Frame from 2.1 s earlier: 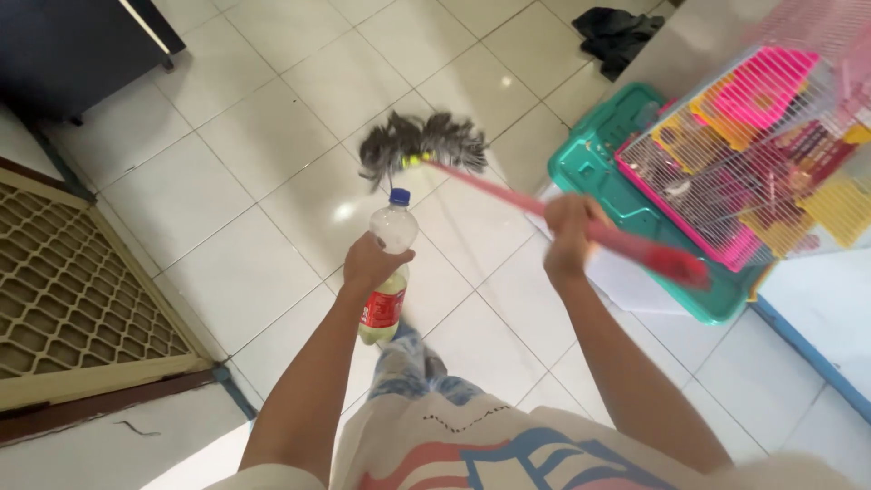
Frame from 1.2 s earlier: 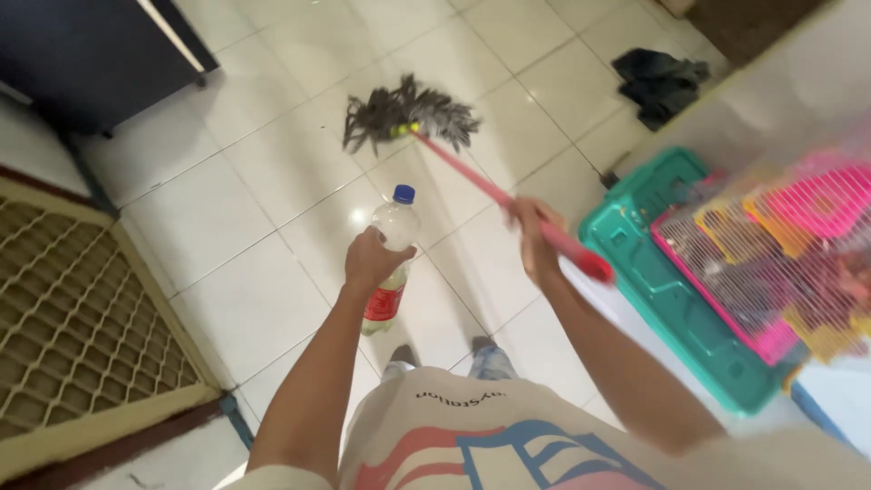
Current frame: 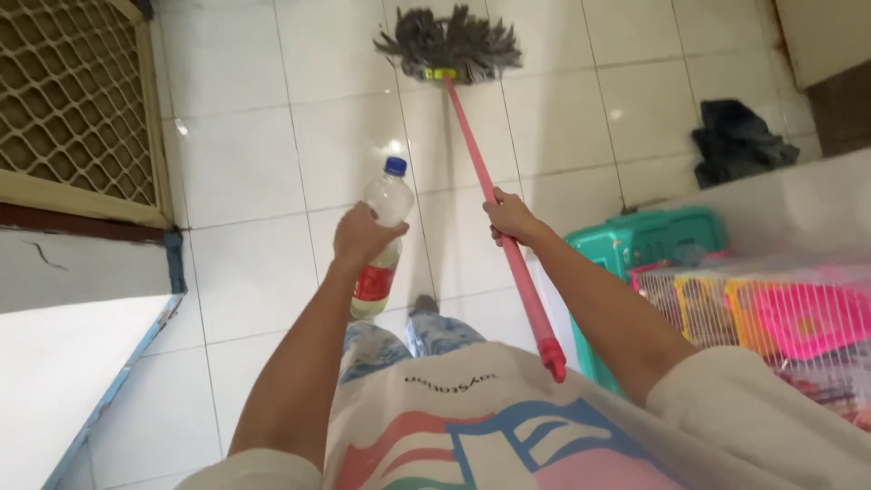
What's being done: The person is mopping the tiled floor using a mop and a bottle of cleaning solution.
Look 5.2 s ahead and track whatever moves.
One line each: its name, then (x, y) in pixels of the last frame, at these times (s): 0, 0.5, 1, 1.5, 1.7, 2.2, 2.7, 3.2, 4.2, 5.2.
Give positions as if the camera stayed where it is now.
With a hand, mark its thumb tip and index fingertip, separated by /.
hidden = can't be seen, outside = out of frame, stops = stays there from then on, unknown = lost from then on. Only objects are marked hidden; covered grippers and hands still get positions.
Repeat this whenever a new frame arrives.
string mop with pink handle: (478, 161) (474, 237) (454, 238) (436, 258) (436, 257) (490, 383) (505, 438) (475, 456) outside outside
plastic bottle with red label and blue cap: (380, 241) (378, 274) (366, 313) (351, 352) (349, 369) (400, 423) outside outside outside outside
left hand: (407, 230)/(373, 218) (403, 263)/(370, 251) (390, 309)/(360, 289) (376, 346)/(348, 327) (375, 360)/(346, 345) (422, 409)/(388, 402) (463, 486)/(428, 484) outside outside outside
right hand: (484, 205)/(485, 199) (532, 331)/(535, 306) (480, 301)/(485, 282) (462, 306)/(466, 294) (454, 297)/(456, 285) (555, 435)/(542, 399) (570, 485)/(555, 453) (509, 489)/(502, 467) outside outside

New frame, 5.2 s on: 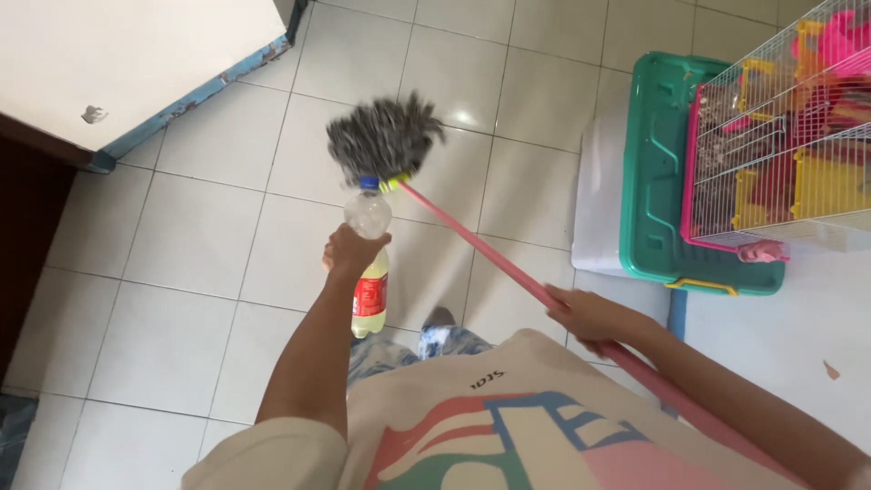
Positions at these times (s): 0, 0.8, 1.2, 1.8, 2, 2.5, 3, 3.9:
string mop with pink handle: (476, 242) (402, 102) (380, 123) (360, 259) (377, 130) (418, 180) (387, 129) (407, 158)
plastic bottle with red label and blue cap: (369, 260) (342, 229) (332, 221) (316, 241) (317, 238) (328, 239) (328, 254) (277, 252)
left hand: (390, 241)/(355, 237) (366, 214)/(333, 206) (358, 212)/(329, 194) (341, 229)/(311, 214) (341, 227)/(310, 210) (354, 225)/(324, 207) (354, 240)/(321, 221) (301, 245)/(278, 219)
right hand: (548, 304)/(540, 278) (444, 132)/(436, 121) (432, 142)/(438, 166) (442, 316)/(442, 353) (447, 161)/(438, 190) (484, 176)/(484, 206) (430, 108)/(437, 144) (477, 162)/(471, 190)

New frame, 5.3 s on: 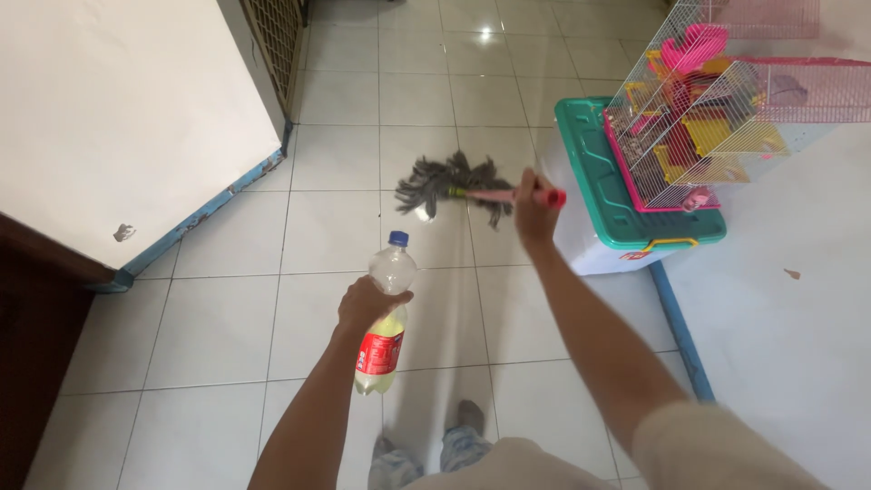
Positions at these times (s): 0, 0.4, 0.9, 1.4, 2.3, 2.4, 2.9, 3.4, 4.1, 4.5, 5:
string mop with pink handle: (490, 196) (522, 219) (503, 190) (546, 277) (490, 221) (485, 245) (495, 256) (494, 291) (472, 276) (435, 235) (469, 295)
plastic bottle with red label and blue cap: (386, 314) (392, 317) (393, 314) (396, 316) (382, 309) (386, 309) (392, 321) (390, 311) (381, 330) (391, 337) (371, 341)
left hand: (412, 300)/(382, 292) (418, 300)/(387, 293) (421, 300)/(390, 293) (425, 301)/(395, 293) (411, 295)/(387, 291) (413, 294)/(387, 287) (419, 306)/(389, 304) (415, 299)/(386, 294) (400, 306)/(368, 309) (407, 307)/(377, 317) (387, 310)/(355, 324)
right hand: (525, 169)/(518, 192) (591, 190)/(581, 217) (542, 173)/(538, 199) (630, 241)/(618, 276) (499, 271)/(501, 273) (514, 319)/(507, 319) (497, 279)/(500, 279) (543, 343)/(538, 320) (530, 328)/(520, 309) (462, 264)/(459, 256) (550, 338)/(532, 319)

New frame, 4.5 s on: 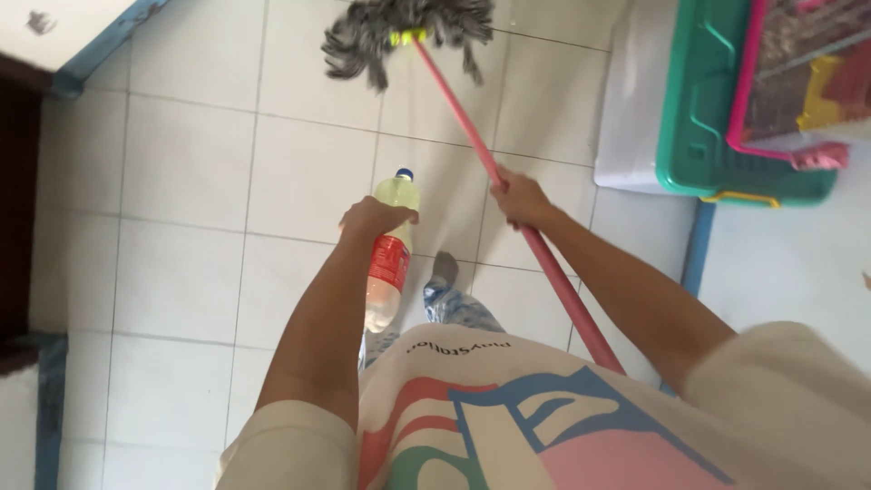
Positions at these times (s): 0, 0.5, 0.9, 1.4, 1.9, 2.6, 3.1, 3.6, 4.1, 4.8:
string mop with pink handle: (471, 132) (489, 229) (455, 162) (476, 248) (437, 184) (479, 193) (500, 281) (454, 192) (464, 292) (409, 248)
plastic bottle with red label and blue cap: (391, 250) (368, 251) (371, 256) (354, 245) (367, 251) (393, 252) (382, 258) (370, 290) (337, 280) (308, 280)
left hand: (414, 224)/(381, 218) (389, 223)/(355, 224) (391, 229)/(355, 225) (375, 227)/(339, 223) (389, 242)/(350, 224) (416, 246)/(382, 231) (404, 257)/(369, 235) (394, 285)/(356, 271) (358, 276)/(320, 261) (328, 282)/(294, 265)
right hand: (494, 186)/(495, 166) (564, 314)/(554, 280) (494, 203)/(489, 182) (568, 326)/(551, 293) (475, 226)/(471, 216) (512, 237)/(510, 224) (564, 360)/(559, 326) (479, 229)/(476, 217) (545, 368)/(527, 337) (479, 322)/(474, 292)

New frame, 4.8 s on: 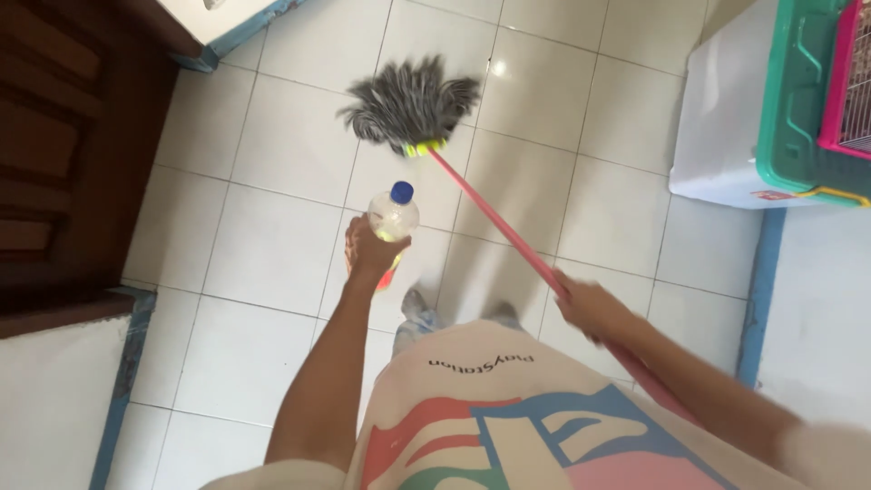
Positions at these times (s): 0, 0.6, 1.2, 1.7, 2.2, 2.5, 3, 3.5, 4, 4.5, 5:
string mop with pink handle: (495, 218) (466, 114) (484, 190) (452, 69) (476, 195) (450, 121) (447, 151) (417, 113) (434, 179) (386, 152) (425, 241)
plastic bottle with red label and blue cap: (389, 237) (385, 233) (382, 209) (376, 202) (375, 203) (371, 209) (358, 213) (354, 239) (343, 275) (343, 294) (342, 295)
left hand: (409, 241)/(378, 220) (406, 235)/(375, 215) (403, 214)/(372, 193) (397, 206)/(364, 187) (394, 205)/(362, 188) (392, 210)/(359, 195) (380, 215)/(346, 198) (375, 235)/(337, 225) (353, 240)/(328, 255) (355, 256)/(325, 268) (354, 268)/(322, 276)
right hand: (560, 296)/(552, 269) (496, 162)/(499, 164) (544, 264)/(537, 239) (479, 103)/(469, 84) (548, 265)/(536, 231) (481, 154)/(469, 143) (508, 217)/(493, 193) (452, 142)/(444, 126) (503, 234)/(490, 209) (424, 186)/(415, 160) (521, 296)/(497, 267)

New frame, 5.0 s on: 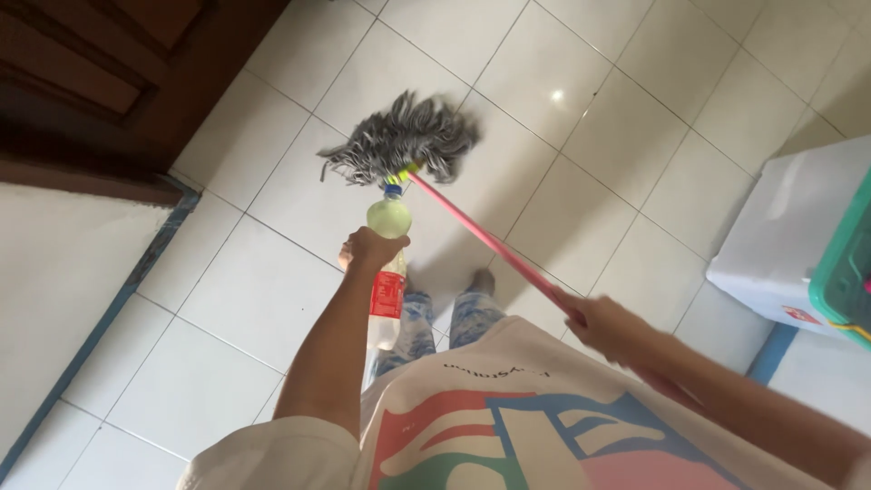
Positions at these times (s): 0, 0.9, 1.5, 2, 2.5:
string mop with pink handle: (490, 241) (500, 239) (409, 181) (417, 221) (355, 178)
plastic bottle with red label and blue cap: (388, 265) (380, 262) (386, 282) (360, 293) (324, 279)
left hand: (409, 244)/(374, 242) (400, 251)/(363, 248) (402, 264)/(364, 272) (376, 273)/(341, 281) (344, 266)/(308, 264)
right hand: (570, 322)/(551, 287) (602, 282)/(568, 258) (466, 190)/(446, 177) (491, 244)/(468, 232) (402, 200)/(393, 182)

